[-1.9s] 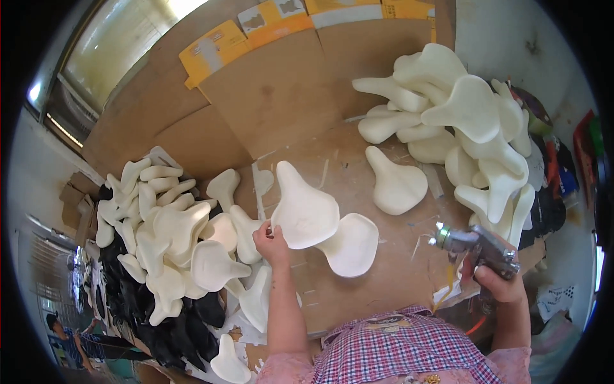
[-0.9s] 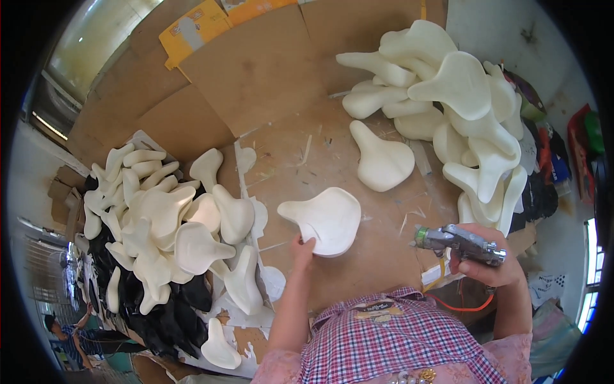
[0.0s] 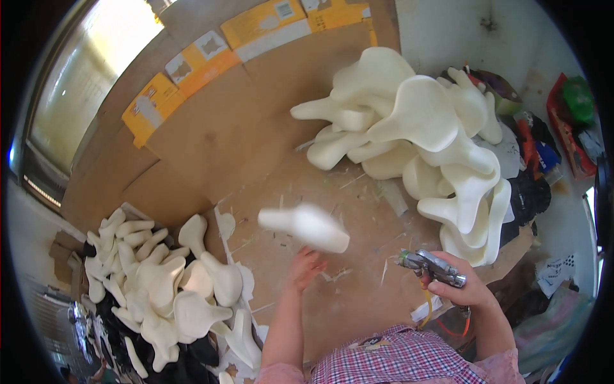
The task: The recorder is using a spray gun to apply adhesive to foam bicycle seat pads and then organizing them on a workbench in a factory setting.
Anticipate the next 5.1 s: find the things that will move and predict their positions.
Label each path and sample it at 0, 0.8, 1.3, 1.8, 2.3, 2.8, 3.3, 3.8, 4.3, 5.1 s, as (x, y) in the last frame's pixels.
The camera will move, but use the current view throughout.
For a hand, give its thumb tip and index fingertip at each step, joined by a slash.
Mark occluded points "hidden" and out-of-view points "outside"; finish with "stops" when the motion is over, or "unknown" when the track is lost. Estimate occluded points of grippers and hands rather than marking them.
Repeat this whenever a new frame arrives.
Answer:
metal spray gun: (434, 268) (424, 304) (519, 174) (456, 123) (365, 194) (386, 275) (408, 321) (378, 280) (308, 255) (330, 267)
white foam seat pad: (309, 227) (261, 292) hidden hidden hidden hidden hidden hidden hidden hidden
white foam seat pad: (374, 76) (374, 76) (374, 76) (382, 75) (269, 148) (278, 284) (265, 267) (199, 243) (193, 226) (233, 246)
white foam seat pad: (420, 114) (420, 114) (420, 114) (410, 128) (293, 323) stops
white foam seat pad: (336, 113) (336, 113) (336, 113) (343, 108) (323, 161) (185, 247) hidden hidden hidden hidden
left hand: (308, 248)/(312, 243) (272, 301)/(261, 286) (244, 216)/(250, 212) (354, 138)/(336, 118) (259, 184)/(256, 174) (268, 271)/(253, 261) (256, 289)/(245, 278) (195, 270)/(192, 267) (203, 245)/(184, 235) (222, 267)/(229, 262)
right hand: (430, 290)/(426, 258) (423, 335)/(412, 297) (512, 176)/(509, 174) (446, 126)/(449, 116) (358, 204)/(359, 185) (385, 296)/(374, 267) (408, 343)/(390, 317) (374, 308)/(365, 271) (297, 265)/(302, 251) (326, 296)/(309, 262)

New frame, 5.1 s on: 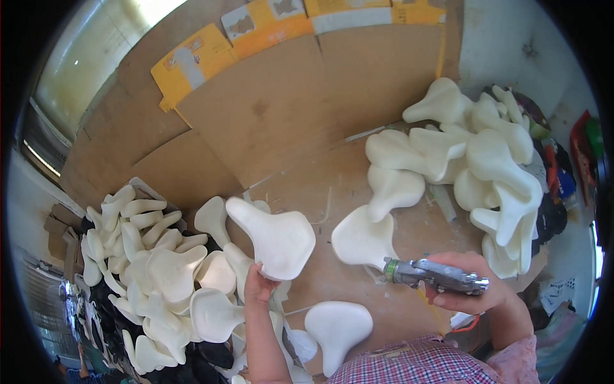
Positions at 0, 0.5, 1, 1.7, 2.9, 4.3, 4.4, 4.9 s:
metal spray gun: (437, 276) (492, 313) (453, 302) (426, 298) stops
white foam seat pad: (275, 239) (266, 254) (273, 310) outside outside outside outside outside
left hand: (257, 263)/(265, 256) (246, 276)/(255, 266) (260, 336)/(267, 295) outside outside outside outside outside
right hand: (434, 306)/(423, 270) (489, 337)/(487, 305) (451, 324)/(445, 297) (412, 313)/(398, 289) outside outside outside outside

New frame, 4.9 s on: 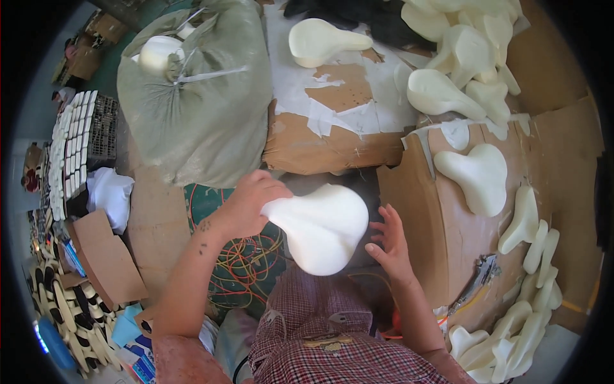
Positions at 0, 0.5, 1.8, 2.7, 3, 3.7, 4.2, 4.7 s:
white foam seat pad: (320, 227) (310, 257) (594, 190) outside outside outside outside outside
left hand: (267, 215)/(288, 197) (232, 222)/(279, 202) unknown
right hand: (366, 247)/(388, 207) (344, 277)/(375, 202) (529, 287)/(586, 215) (461, 40)/(477, 20) (434, 132)/(438, 130) (421, 164)/(433, 163) (416, 167)/(428, 174) (440, 81)/(452, 68)

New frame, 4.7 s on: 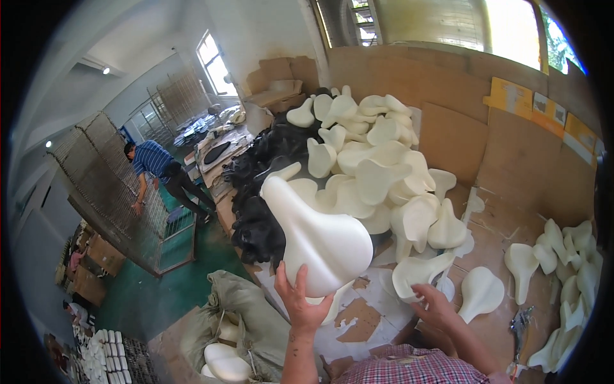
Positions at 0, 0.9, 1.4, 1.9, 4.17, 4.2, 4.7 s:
white foam seat pad: (319, 242) (315, 258) (304, 267) (314, 257) (277, 282) (278, 284) (290, 275)
left hand: (330, 292)/(305, 266) (284, 290)/(316, 266) (275, 301)/(309, 272) (328, 307)/(301, 271) (256, 311)/(266, 291) (257, 309)/(267, 288) (252, 312)/(264, 283)
right hand: (413, 308)/(415, 289) (413, 296)/(422, 265) (395, 319)/(397, 297) (391, 322)/(392, 301) (397, 341)/(395, 327) (397, 340)/(397, 325) (401, 342)/(400, 333)

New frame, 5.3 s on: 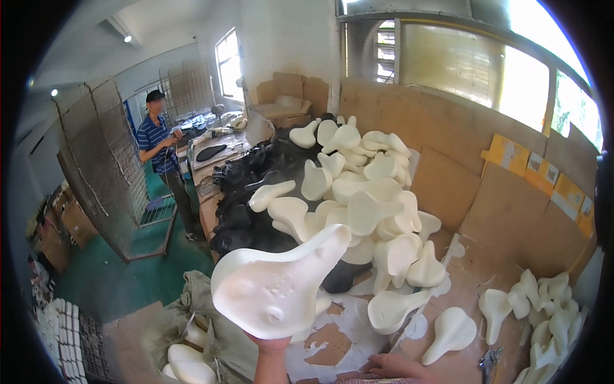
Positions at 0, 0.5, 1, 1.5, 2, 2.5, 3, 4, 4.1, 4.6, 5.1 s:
metal spray gun: (489, 361) (489, 361) (489, 361) (489, 361) (489, 361) (489, 361) (489, 361) (485, 359) (485, 360) (501, 366) (493, 382)
white foam seat pad: (274, 287) (254, 280) (244, 266) (242, 267) (285, 304) (250, 232) stops
white foam seat pad: (452, 332) (452, 332) (452, 332) (452, 332) (452, 332) (452, 332) (452, 332) (452, 332) (457, 332) (490, 344) (451, 374)
left hand: (239, 312)/(262, 283) (230, 322)/(247, 285) (256, 301)/(226, 289) (254, 301)/(223, 285) (288, 331)/(277, 311) (324, 377)/(324, 372) (303, 363)/(301, 359) (431, 326)/(417, 316) (435, 329)/(420, 318) (443, 348)/(448, 325) outside/(417, 369)
right hand: (372, 373)/(368, 366) (369, 363)/(367, 359) (366, 355)/(364, 347) (365, 363)/(359, 353) (374, 374)/(372, 367) (370, 380)/(369, 371) (377, 381)/(378, 373) (468, 380)/(480, 364) (469, 381)/(482, 366) (491, 382)/(499, 364) outside/(491, 375)

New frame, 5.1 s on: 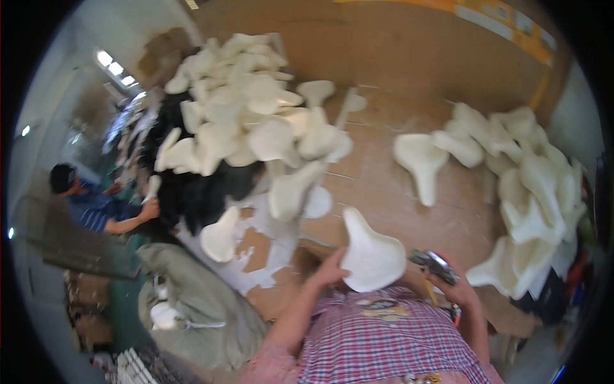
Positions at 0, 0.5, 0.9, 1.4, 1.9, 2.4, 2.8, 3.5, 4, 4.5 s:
metal spray gun: (435, 266) (473, 289) (474, 282) (465, 264) (505, 246) (524, 207) (506, 211) (493, 212) (494, 233) (511, 241)
white foam seat pad: (370, 255) (384, 198) (354, 206) (244, 196) (268, 192) stops
white foam seat pad: (420, 160) (420, 160) (420, 160) (420, 160) (420, 160) (414, 153) (270, 118) stops
white foam seat pad: (460, 147) (460, 147) (460, 147) (460, 147) (460, 147) (460, 147) (460, 147) (412, 163) (378, 185) (377, 195)
left hand: (348, 274)/(348, 250) (358, 215)/(355, 190) (333, 225)/(328, 204) (261, 205)/(243, 213) (358, 172)/(354, 168) (384, 162)/(374, 151) (332, 142)/(331, 142) (405, 133)/(394, 130) (364, 201)/(358, 178) (362, 208)/(359, 190)
right hand: (430, 280)/(433, 254) (456, 305)/(462, 275) (464, 294)/(469, 265) (463, 273)/(461, 255) (486, 267)/(490, 243) (510, 238)/(511, 216) (495, 235)/(496, 217) (489, 230)/(485, 217) (485, 259)/(485, 234) (496, 269)/(499, 241)

